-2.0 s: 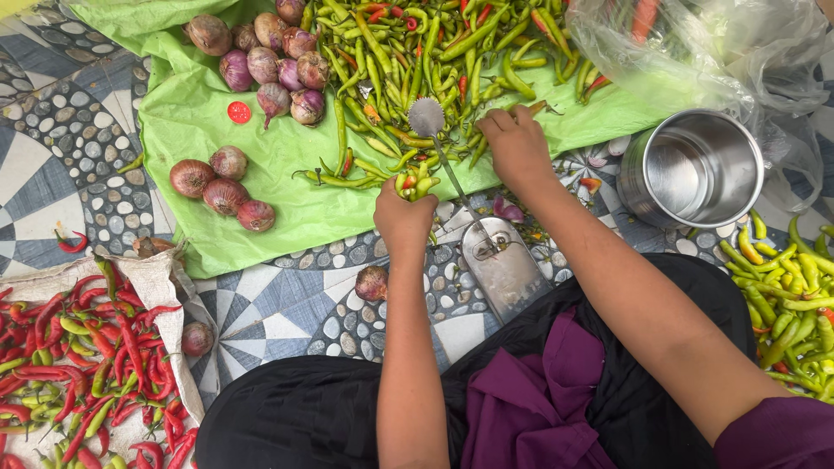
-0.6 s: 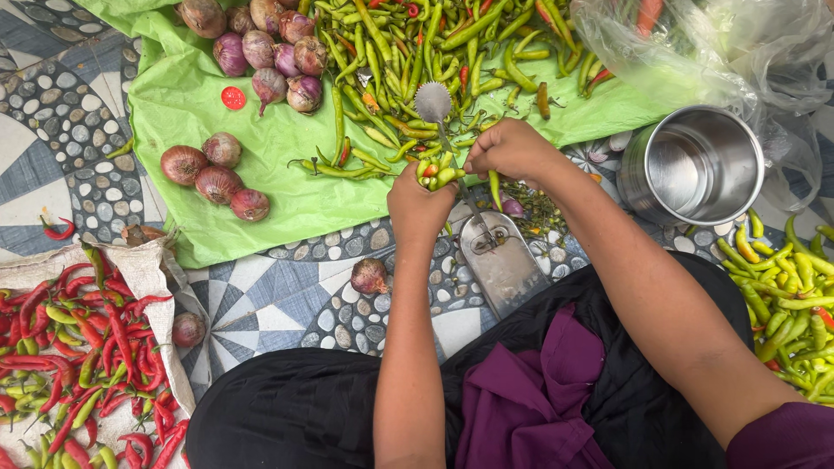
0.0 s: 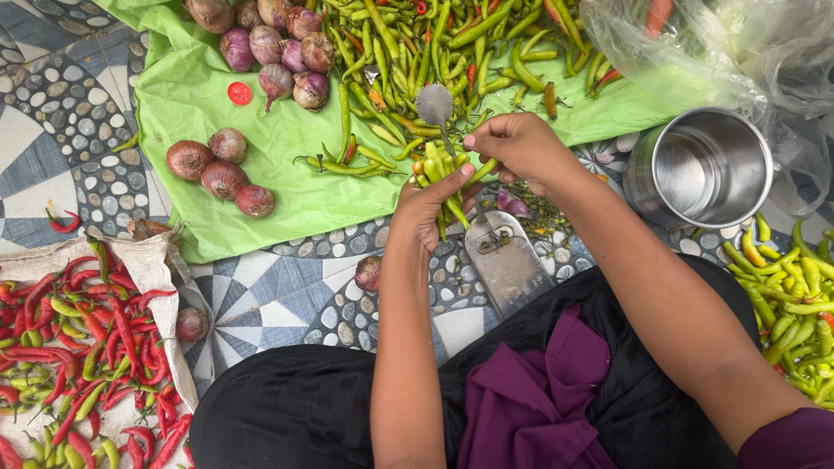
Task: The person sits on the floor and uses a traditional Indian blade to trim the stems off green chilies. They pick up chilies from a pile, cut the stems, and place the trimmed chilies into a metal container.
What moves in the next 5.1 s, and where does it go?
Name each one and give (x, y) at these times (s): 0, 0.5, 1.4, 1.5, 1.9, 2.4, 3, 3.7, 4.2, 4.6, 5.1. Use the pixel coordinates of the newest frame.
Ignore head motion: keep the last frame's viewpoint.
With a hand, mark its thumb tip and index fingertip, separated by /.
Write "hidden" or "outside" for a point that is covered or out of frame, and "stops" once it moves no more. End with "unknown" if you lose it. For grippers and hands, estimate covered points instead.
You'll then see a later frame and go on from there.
large bunch of green chilies: (440, 169) (428, 174) (439, 169) (434, 166) (437, 167) (433, 170) (447, 171) (418, 165) (395, 134) (430, 149) (429, 166)
left hand: (469, 172)/(460, 160) (452, 188)/(435, 168) (466, 186)/(439, 167) (462, 178)/(442, 168) (466, 180)/(449, 149) (456, 185)/(443, 173) (465, 179)/(446, 170) (456, 168)/(435, 153) (435, 143)/(416, 125) (464, 174)/(444, 123) (451, 192)/(433, 148)
right hand: (468, 143)/(470, 151) (474, 174)/(466, 170) (525, 131)/(506, 120) (513, 135)/(507, 124) (523, 155)/(527, 146) (466, 177)/(474, 176) (476, 177)/(479, 177) (453, 151)/(446, 123) (521, 140)/(521, 128) (500, 162)/(493, 162) (467, 176)/(465, 174)

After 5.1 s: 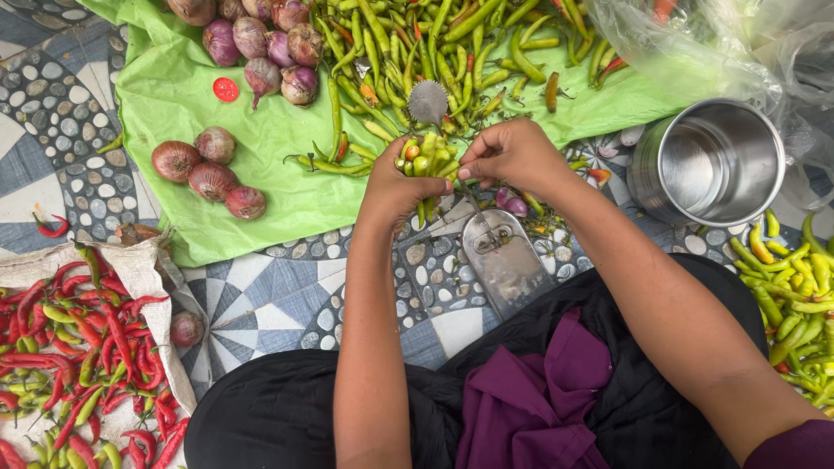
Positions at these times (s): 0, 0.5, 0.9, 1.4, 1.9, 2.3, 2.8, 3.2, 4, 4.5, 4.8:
large bunch of green chilies: (426, 159) (422, 170) (397, 144) (374, 137) (414, 148) (425, 154) (423, 154) (411, 152) (416, 157) (419, 155) (428, 150)
left hand: (449, 186)/(430, 141) (438, 195)/(422, 159) (425, 159)/(420, 135) (411, 151)/(391, 108) (450, 169)/(433, 120) (444, 180)/(430, 145) (447, 176)/(426, 144) (434, 175)/(407, 144) (437, 174)/(417, 145) (446, 177)/(414, 142) (458, 172)/(430, 135)
right hand: (465, 169)/(464, 167) (485, 188)/(481, 188) (462, 151)/(462, 127) (542, 161)/(540, 156) (496, 150)/(488, 152) (465, 174)/(464, 174) (471, 168)/(476, 162) (516, 177)/(519, 158) (459, 169)/(460, 174) (462, 159)/(461, 161) (469, 157)/(470, 161)

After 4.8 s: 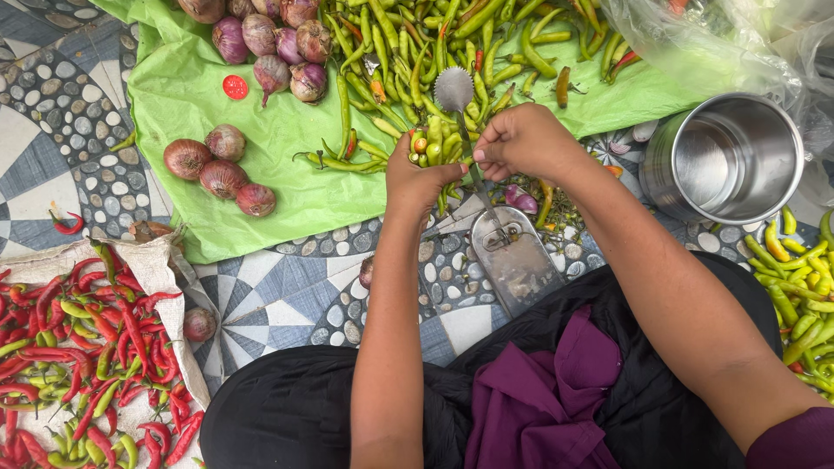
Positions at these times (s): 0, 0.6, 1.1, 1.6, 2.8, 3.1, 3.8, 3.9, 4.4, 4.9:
large bunch of green chilies: (437, 146) (426, 149) (395, 139) (441, 172) (436, 161) (433, 160) (428, 166) (427, 163) (450, 172) (450, 183)
left hand: (467, 168)/(438, 131) (439, 176)/(411, 145) (435, 153)/(413, 113) (458, 207)/(450, 150) (457, 185)/(448, 163) (451, 185)/(435, 159) (447, 190)/(436, 163) (452, 187)/(441, 160) (477, 199)/(479, 180) (468, 209)/(464, 193)
right hand: (477, 153)/(478, 156) (520, 182)/(519, 185) (484, 139)/(484, 129) (510, 176)/(504, 169) (478, 165)/(479, 165) (476, 167)/(477, 168) (505, 155)/(506, 164) (498, 144)/(499, 155) (514, 124)/(500, 141) (501, 162)/(493, 163)

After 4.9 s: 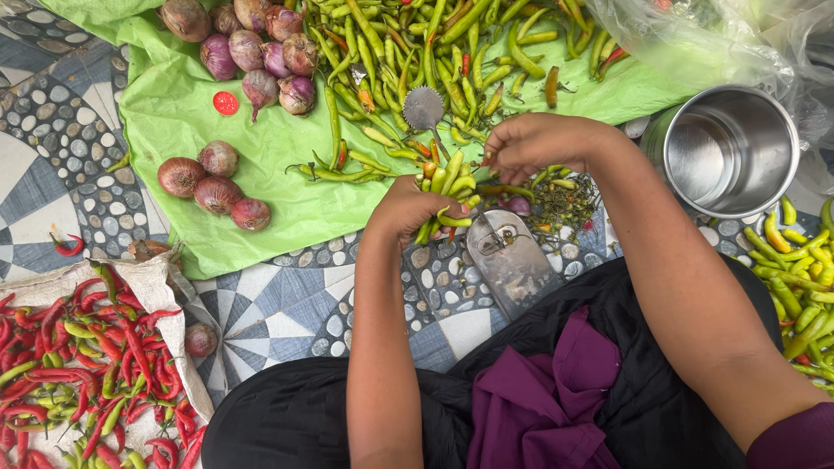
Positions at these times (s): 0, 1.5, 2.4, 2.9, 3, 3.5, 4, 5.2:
large bunch of green chilies: (446, 186) (445, 200) (780, 282) (750, 257) (750, 257) hidden hidden hidden
left hand: (465, 211)/(460, 196) (459, 237)/(469, 199) (827, 319)/(806, 264) (707, 280)/(692, 242) (716, 274)/(703, 240) (634, 215)/(644, 189) (385, 154)/(374, 141) (449, 171)/(438, 149)
right hand: (496, 162)/(488, 164) (524, 182)/(518, 157) outside/(812, 295) (695, 280)/(738, 226) (701, 273)/(745, 226) outside (472, 79)/(475, 20) (553, 29)/(572, 10)

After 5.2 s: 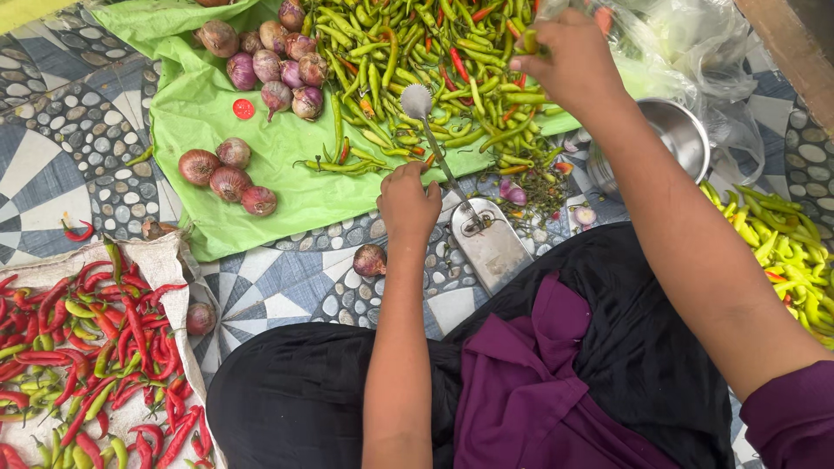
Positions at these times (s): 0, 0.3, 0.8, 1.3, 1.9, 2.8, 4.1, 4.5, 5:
small bunch of green chilies: (530, 42) (544, 102) (437, 191) (442, 190) (422, 185) (411, 175) (439, 179) (449, 181) (424, 181)
left hand: (434, 186)/(423, 167) (452, 180)/(444, 164) (454, 194)/(445, 181) (448, 191)/(440, 185) (433, 178)/(422, 193) (423, 168)/(433, 163) (446, 180)/(440, 175) (445, 186)/(442, 180) (429, 190)/(424, 193)
right hand: (517, 64)/(531, 50) (526, 114)/(525, 104) (457, 191)/(455, 193) (456, 182)/(456, 186) (489, 173)/(472, 166) (455, 171)/(450, 154) (457, 176)/(452, 164) (457, 176)/(452, 175) (472, 186)/(468, 182)

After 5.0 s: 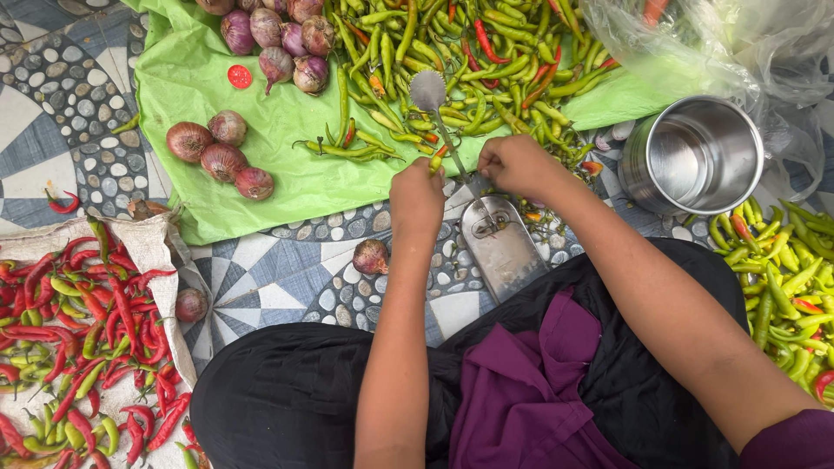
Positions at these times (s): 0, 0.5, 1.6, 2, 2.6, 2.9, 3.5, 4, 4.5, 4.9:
small bunch of green chilies: (435, 163) (426, 161) (457, 179) (451, 178) (442, 177) (431, 164) (459, 181) (448, 182) (451, 178) (437, 170)
left hand: (440, 173)/(435, 175) (460, 159)/(455, 152) (447, 181)/(458, 160) (451, 175)/(455, 159) (434, 181)/(433, 176) (454, 155)/(436, 149) (466, 187)/(466, 167) (433, 196)/(443, 171) (433, 186)/(448, 167) (428, 189)/(425, 164)
right hand: (486, 170)/(483, 165) (477, 133)/(477, 124) (471, 156)/(471, 153) (471, 159)/(469, 157) (500, 158)/(502, 158) (511, 187)/(524, 172) (491, 167)/(476, 169) (474, 165)/(471, 167) (472, 165)/(472, 168) (523, 171)/(530, 162)

